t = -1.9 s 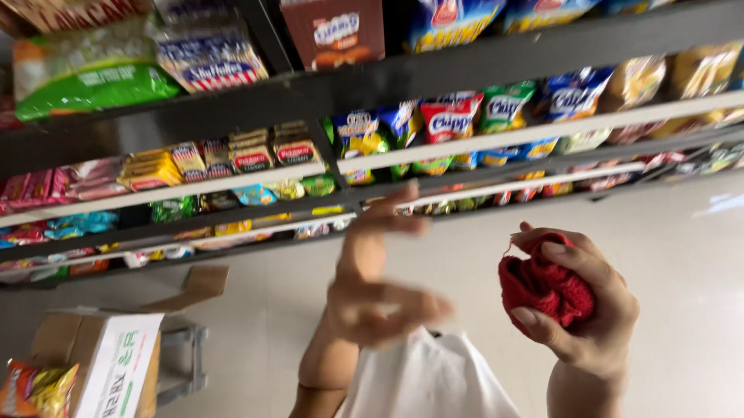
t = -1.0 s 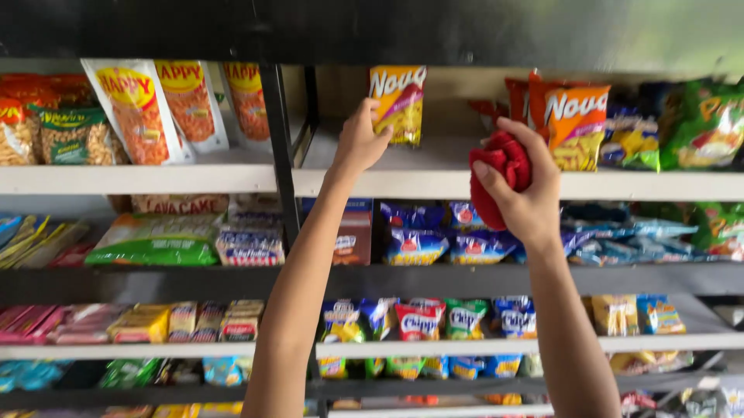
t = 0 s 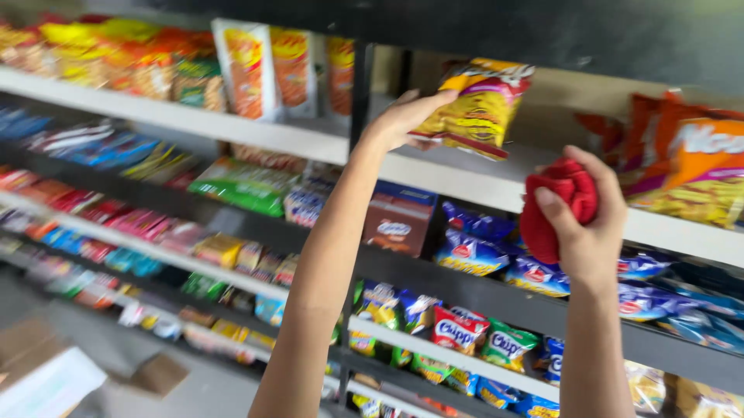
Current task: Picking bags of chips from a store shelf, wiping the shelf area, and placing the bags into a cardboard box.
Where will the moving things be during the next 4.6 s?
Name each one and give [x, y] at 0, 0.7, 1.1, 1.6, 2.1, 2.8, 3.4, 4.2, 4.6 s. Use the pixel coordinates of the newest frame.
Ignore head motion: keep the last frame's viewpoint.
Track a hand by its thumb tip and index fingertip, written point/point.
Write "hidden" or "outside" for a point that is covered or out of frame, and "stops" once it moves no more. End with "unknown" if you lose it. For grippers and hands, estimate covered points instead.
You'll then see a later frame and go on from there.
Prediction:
red cloth: [558, 207] [222, 309] outside outside [39, 339] outside outside outside outside
maroon and yellow Nova chip bag: [477, 107] [106, 315] outside outside outside outside hidden hidden hidden
left hand: [453, 92]/[430, 102] [116, 349]/[102, 324] outside outside [9, 358]/outside outside outside outside outside
right hand: [541, 195]/[569, 154] [200, 314]/[196, 274] outside outside [20, 346]/[23, 335] outside outside outside outside

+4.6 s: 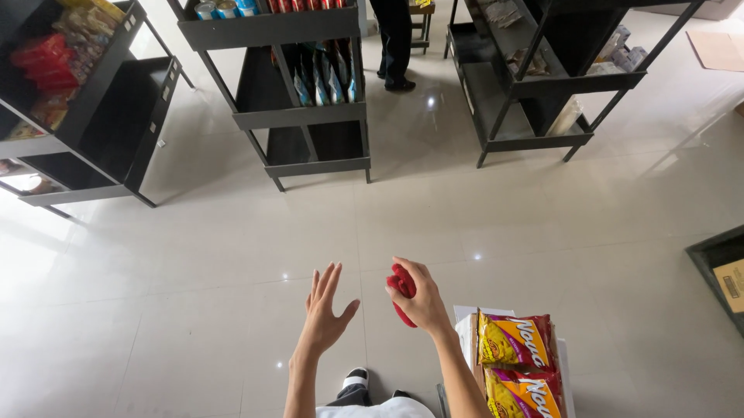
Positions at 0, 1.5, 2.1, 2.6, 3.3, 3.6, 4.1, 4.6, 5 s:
red cloth: [402, 291] [420, 310] [437, 311] [433, 307] [398, 299] [370, 289] [329, 275] [208, 286] [99, 310]
left hand: [359, 303]/[339, 265] [391, 320]/[387, 274] [401, 328]/[395, 274] [405, 335]/[401, 280] [373, 326]/[372, 273] [345, 323]/[343, 272] [311, 313]/[303, 261] [199, 324]/[173, 281] [103, 361]/[60, 337]
right hand: [389, 287]/[396, 259] [405, 308]/[412, 277] [424, 313]/[427, 282] [424, 315]/[423, 284] [391, 315]/[384, 286] [365, 306]/[355, 279] [325, 294]/[314, 265] [208, 306]/[190, 282] [105, 326]/[77, 316]

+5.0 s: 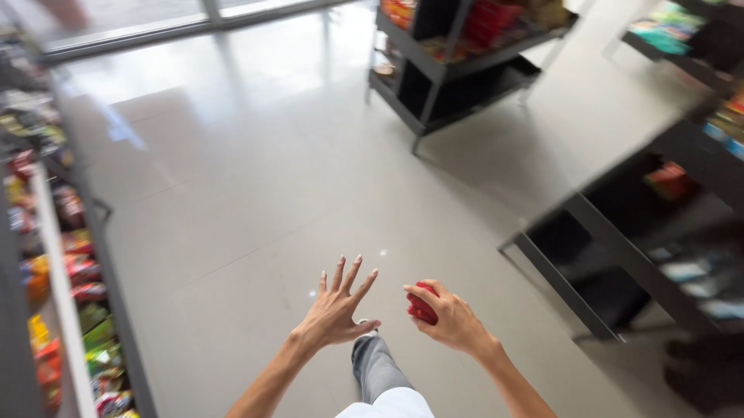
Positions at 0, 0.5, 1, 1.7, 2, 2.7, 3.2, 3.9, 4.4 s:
red cloth: [423, 303] [299, 155] [90, 114] outside outside hidden hidden outside [86, 375]
maroon and yellow Nova chip bag: hidden hidden hidden hidden hidden hidden hidden outside [146, 414]
left hand: [377, 328]/[375, 273] [276, 196]/[244, 162] [89, 161]/[27, 148] outside outside unknown
right hand: [413, 319]/[408, 287] [298, 168]/[277, 149] [96, 127]/[57, 115] outside outside unknown

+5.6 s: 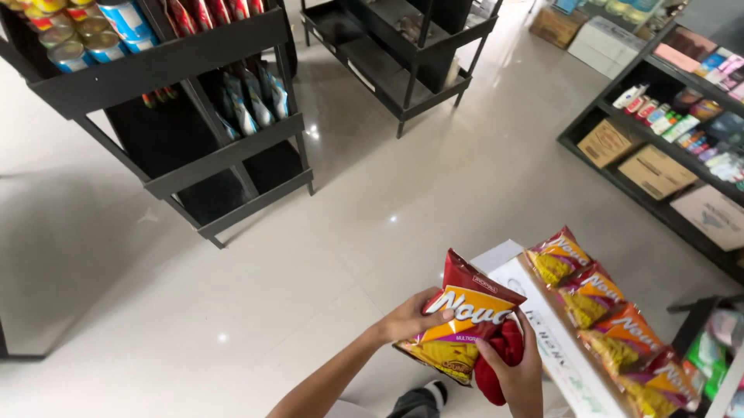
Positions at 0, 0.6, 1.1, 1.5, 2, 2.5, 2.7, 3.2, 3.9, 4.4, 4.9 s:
red cloth: [498, 360] [599, 305] [648, 282] [655, 280] [659, 307] [649, 319] [643, 312] [552, 259] outside outside outside
maroon and yellow Nova chip bag: [463, 318] [563, 277] [590, 267] [587, 283] [597, 290] [587, 282] [578, 273] stops
left hand: [452, 313]/[452, 300] [575, 274]/[555, 263] [592, 252]/[575, 248] [580, 276]/[557, 268] [604, 263]/[582, 269] [621, 297]/[621, 270] [623, 288]/[624, 262] [506, 263]/[486, 238] outside outside unknown
right hand: [480, 345]/[514, 314] [589, 290]/[593, 270] [638, 262]/[636, 252] [641, 265]/[636, 258] [648, 289]/[648, 285] [637, 301]/[638, 293] [631, 296]/[632, 285] [543, 261]/[530, 230] outside outside unknown

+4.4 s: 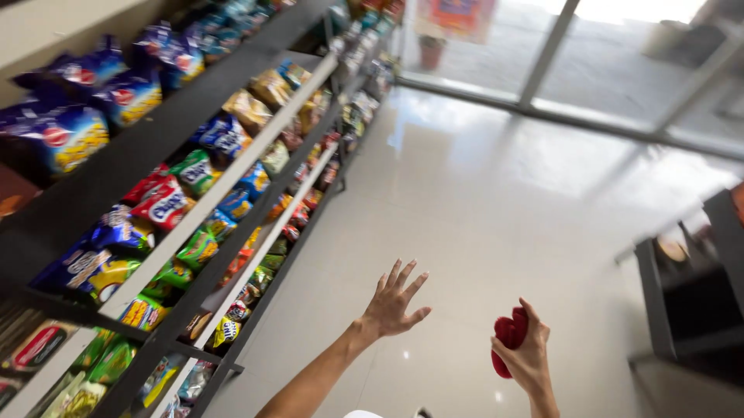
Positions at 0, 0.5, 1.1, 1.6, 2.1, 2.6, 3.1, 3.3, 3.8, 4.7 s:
red cloth: [509, 341] [405, 199] [146, 50] outside outside outside outside outside outside outside
left hand: [429, 314]/[426, 278] [342, 219]/[325, 195] [67, 95]/[47, 76] outside outside outside outside outside outside outside
right hand: [490, 341]/[524, 301] [400, 204]/[390, 170] [160, 74]/[105, 29] outside outside outside outside outside outside outside

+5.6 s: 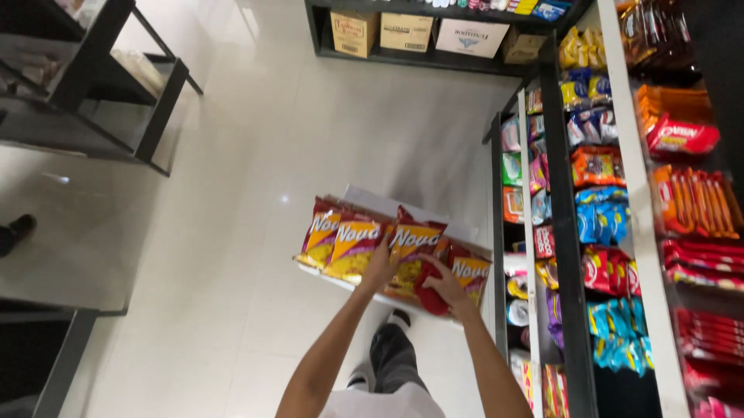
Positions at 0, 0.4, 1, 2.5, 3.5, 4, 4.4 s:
red cloth: [432, 288] [430, 281] outside hidden hidden hidden hidden
left hand: [400, 251]/[391, 235] [409, 278]/[412, 250] [464, 397]/[513, 385] unknown
right hand: [424, 285]/[418, 256] [423, 275]/[426, 245] outside unknown

